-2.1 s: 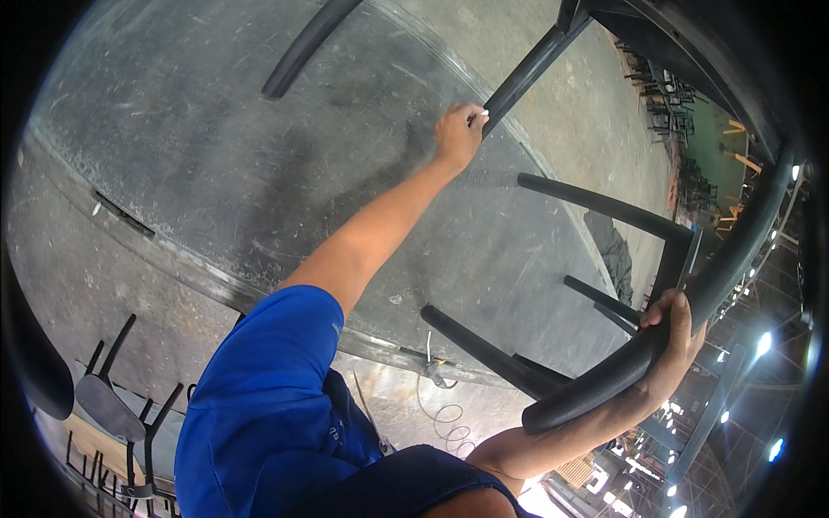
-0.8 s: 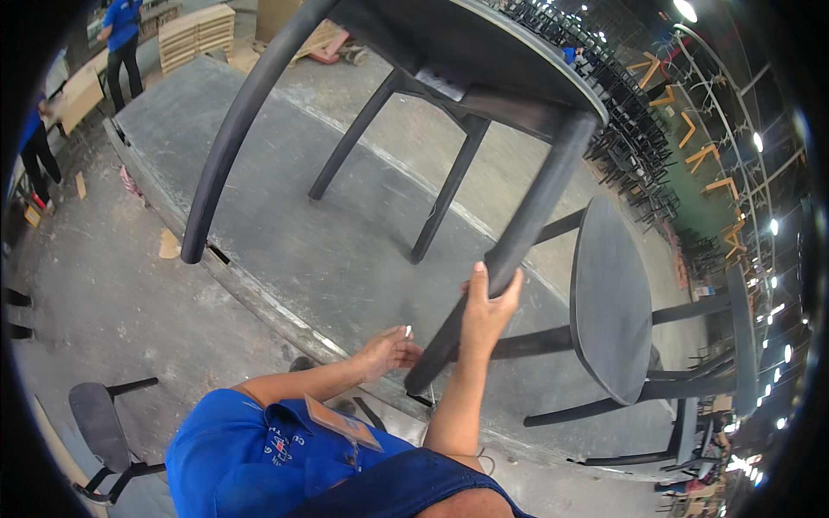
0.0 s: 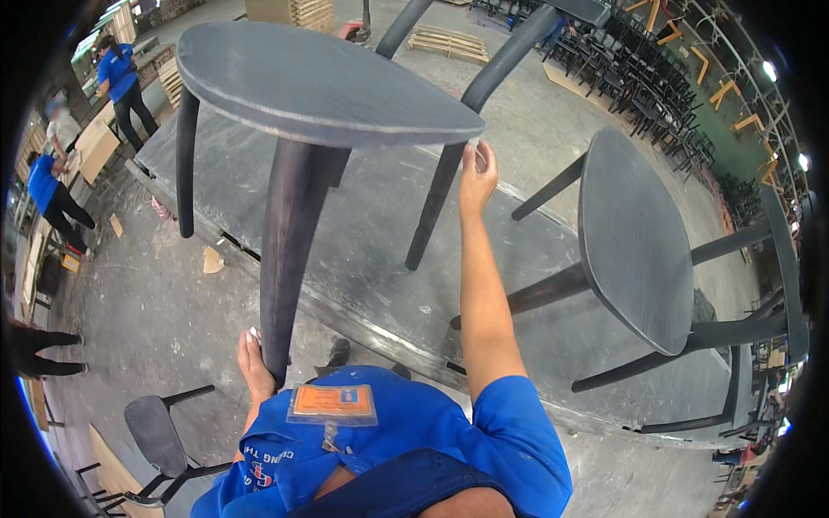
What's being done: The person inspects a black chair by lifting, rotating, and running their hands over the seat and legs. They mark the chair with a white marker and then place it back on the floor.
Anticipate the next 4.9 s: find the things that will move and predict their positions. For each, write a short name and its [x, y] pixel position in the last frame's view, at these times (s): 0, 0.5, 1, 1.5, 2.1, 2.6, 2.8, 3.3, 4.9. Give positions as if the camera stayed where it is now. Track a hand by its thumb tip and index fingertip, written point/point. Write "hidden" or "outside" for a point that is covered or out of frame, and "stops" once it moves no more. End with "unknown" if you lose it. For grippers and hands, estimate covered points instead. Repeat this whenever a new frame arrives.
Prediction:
black wooden chair: [337, 91] [333, 146] [359, 85] [373, 43] [382, 41] [380, 39] [381, 36] [363, 50] [341, 58]
white chalk marker: [254, 333] [244, 339] [224, 285] [208, 223] [214, 232] [215, 235] [214, 235] [201, 246] [187, 288]
left hand: [245, 336]/[264, 338] [237, 335]/[249, 334] [225, 281]/[248, 290] [200, 223]/[219, 228] [207, 235]/[220, 242] [208, 238]/[222, 246] [207, 238]/[221, 245] [199, 251]/[208, 251] [185, 290]/[191, 286]
right hand: [469, 149]/[481, 145] [459, 171]/[453, 166] [497, 177]/[487, 199] [489, 125]/[511, 127] [491, 81]/[513, 78] [500, 82]/[517, 75] [503, 84]/[522, 74] [472, 95]/[481, 99] [428, 92]/[441, 96]

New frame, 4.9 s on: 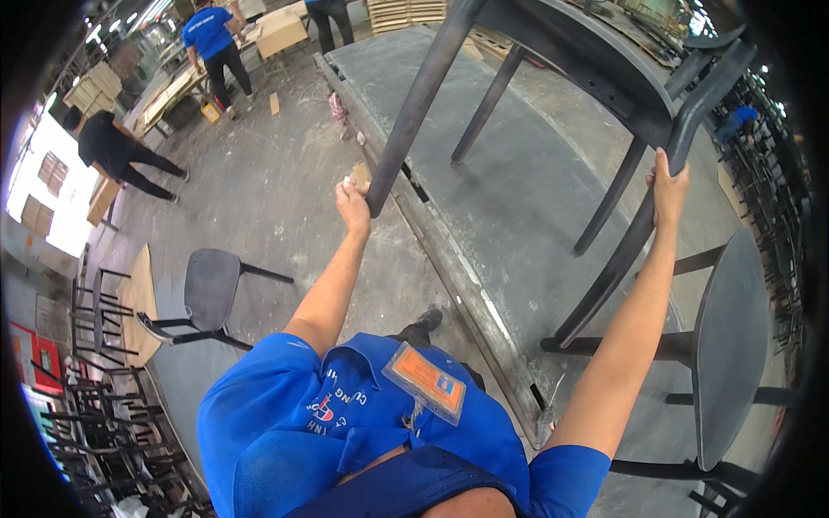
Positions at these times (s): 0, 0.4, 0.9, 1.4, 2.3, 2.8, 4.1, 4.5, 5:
black wooden chair: [596, 71] [598, 71] [609, 77] [607, 77] [572, 86] [570, 75] [411, 118] [407, 116] [414, 100]
white chalk marker: [346, 183] [331, 189] [368, 129] [375, 129] [418, 48] [457, 8] [310, 137] [300, 151] [318, 120]
left hand: [344, 183]/[351, 183] [332, 189]/[336, 189] [366, 132]/[368, 133] [376, 129]/[376, 129] [418, 52]/[429, 52] [450, 7]/[463, 13] [307, 136]/[312, 132] [301, 149]/[305, 145] [317, 120]/[320, 114]
right hand: [658, 148]/[664, 157] [659, 143]/[663, 154] [659, 139]/[665, 150] [658, 149]/[664, 163] [632, 168]/[671, 182] [728, 84]/[745, 94] [296, 403]/[339, 462] [278, 398]/[324, 453] [309, 375]/[355, 444]

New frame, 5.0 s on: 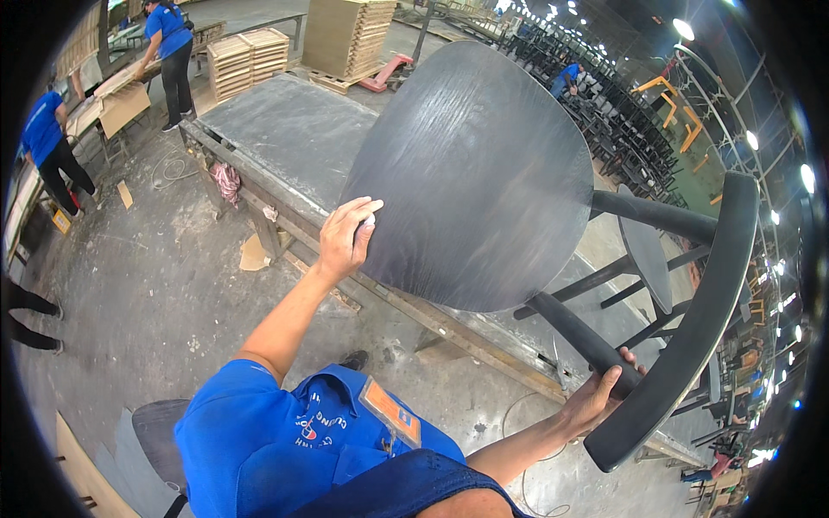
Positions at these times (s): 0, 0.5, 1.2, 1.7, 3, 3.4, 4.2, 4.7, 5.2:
black wooden chair: [486, 194] [484, 194] [479, 193] [470, 193] [473, 191] [472, 192] [468, 187] stops
white chalk marker: [369, 220] [362, 222] [363, 192] [373, 167] hidden hidden hidden hidden [394, 121]
left hand: [368, 221]/[371, 213] [362, 223]/[364, 217] [365, 192]/[361, 186] [374, 169]/[374, 161] [432, 127]/[427, 100] [426, 132]/[419, 104] [422, 132]/[415, 102] [416, 126]/[410, 101] [397, 129]/[392, 116]
right hand: [616, 371]/[643, 368] [610, 378]/[635, 376] [591, 389]/[620, 380] [591, 386]/[613, 383] [596, 377]/[611, 371] [587, 388]/[602, 384] [584, 389]/[599, 385] [578, 389]/[592, 384] [589, 372]/[600, 369]

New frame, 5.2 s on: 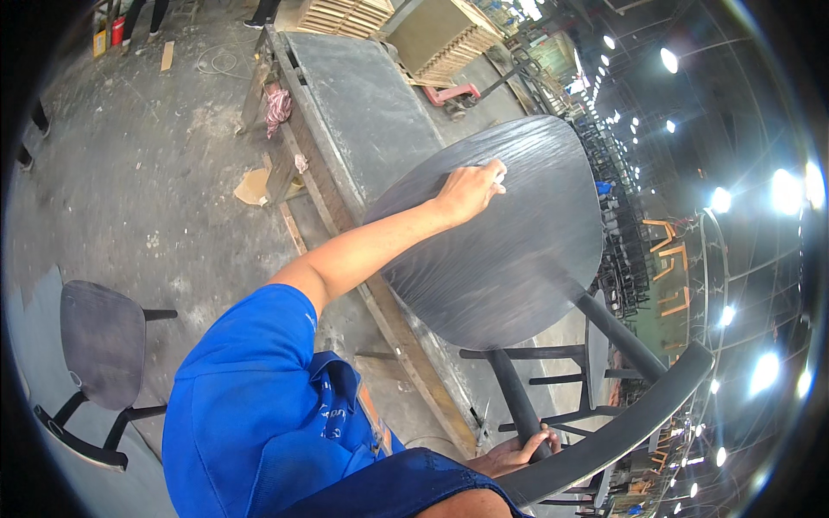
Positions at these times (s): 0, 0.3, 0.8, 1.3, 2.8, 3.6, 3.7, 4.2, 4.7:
black wooden chair: [505, 253] [508, 251] [508, 246] [507, 238] [508, 221] [504, 214] [503, 214] [500, 215] [503, 209]
white chalk marker: [500, 177] [522, 172] [502, 180] [432, 204] [408, 289] [391, 272] [386, 249] [398, 230] [405, 188]
left hand: [499, 185]/[501, 172] [521, 178]/[521, 172] [501, 181]/[500, 178] [433, 205]/[438, 193] [407, 287]/[405, 278] [388, 270]/[387, 262] [385, 254]/[384, 245] [396, 235]/[396, 228] [400, 186]/[405, 174]
right hand: [548, 436]/[553, 437] [548, 434]/[552, 436] [542, 433]/[549, 435] [555, 418]/[562, 423] [582, 385]/[589, 392] [576, 385]/[582, 394] [575, 384]/[580, 393] [577, 380]/[583, 388] [571, 387]/[578, 394]

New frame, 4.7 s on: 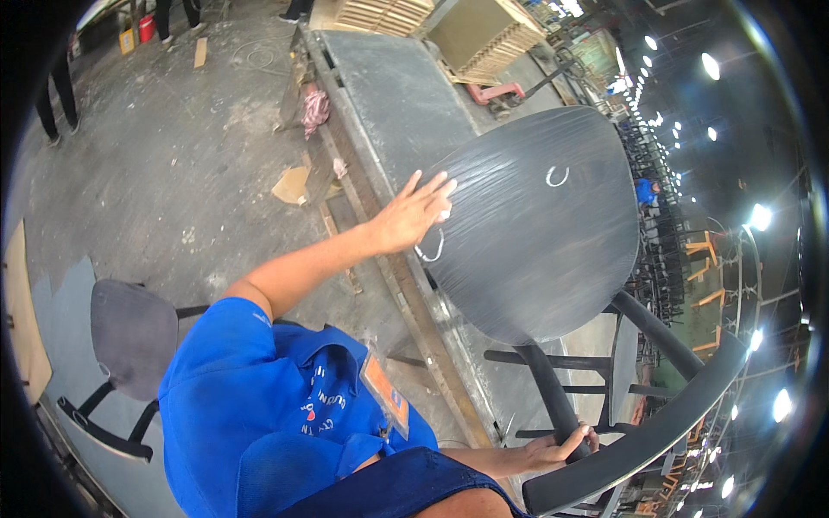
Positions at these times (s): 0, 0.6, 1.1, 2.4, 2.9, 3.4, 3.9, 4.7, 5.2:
black wooden chair: [544, 240] [535, 248] [541, 258] [571, 266] [555, 251] [543, 250] [533, 248] [527, 242] [537, 221]
white chalk marker: [444, 215] [544, 143] [596, 234] [485, 315] [441, 322] [474, 365] [651, 432] [583, 470] [459, 360]
left hand: [439, 212]/[445, 200] [542, 145]/[551, 137] [595, 228]/[609, 219] [480, 313]/[484, 309] [440, 317]/[444, 316] [473, 370]/[481, 365] [645, 434]/[658, 428] [581, 470]/[605, 465] [457, 362]/[463, 362]
right hand: [587, 428]/[592, 434] [529, 456]/[540, 463] [525, 453]/[541, 460] [563, 412]/[576, 421] [565, 414]/[578, 423] [567, 426]/[580, 434] [541, 432]/[558, 437] [566, 423]/[582, 429] [614, 374]/[623, 382]

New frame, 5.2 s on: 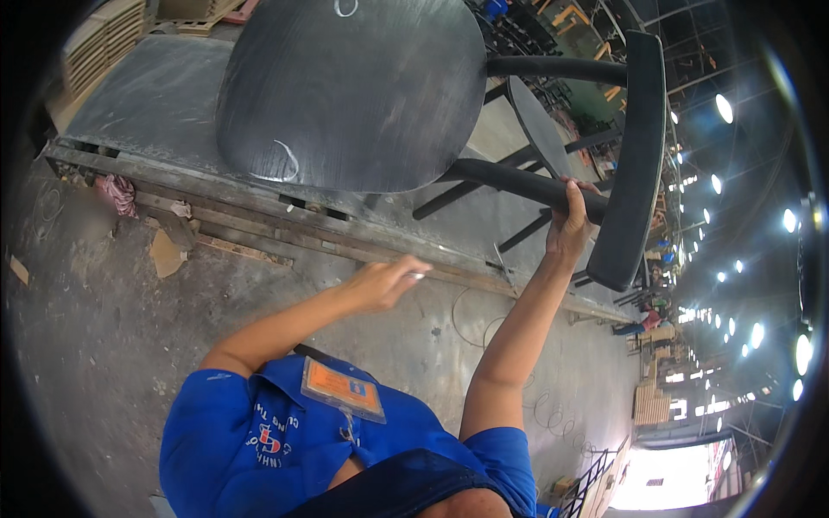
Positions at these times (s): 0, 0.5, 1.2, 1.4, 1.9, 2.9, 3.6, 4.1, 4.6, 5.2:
black wooden chair: [376, 91] [390, 85] [394, 75] [379, 64] [384, 34] [349, 61] [194, 189] hidden [62, 420] [98, 410]
white chalk marker: [417, 276] [431, 214] [406, 193] [329, 236] hidden hidden hidden hidden hidden hidden
left hand: [417, 281]/[421, 273] [433, 210]/[439, 202] [408, 189]/[409, 178] [330, 237]/[327, 233] [249, 242]/[250, 243] [146, 103]/[160, 101] [46, 278]/[77, 230] unknown
right hand: [569, 185]/[583, 185] [567, 172]/[581, 173] [560, 105]/[570, 110] [555, 74]/[559, 75] [560, 35]/[558, 37] [568, 184]/[580, 185] [559, 306]/[575, 281] unknown

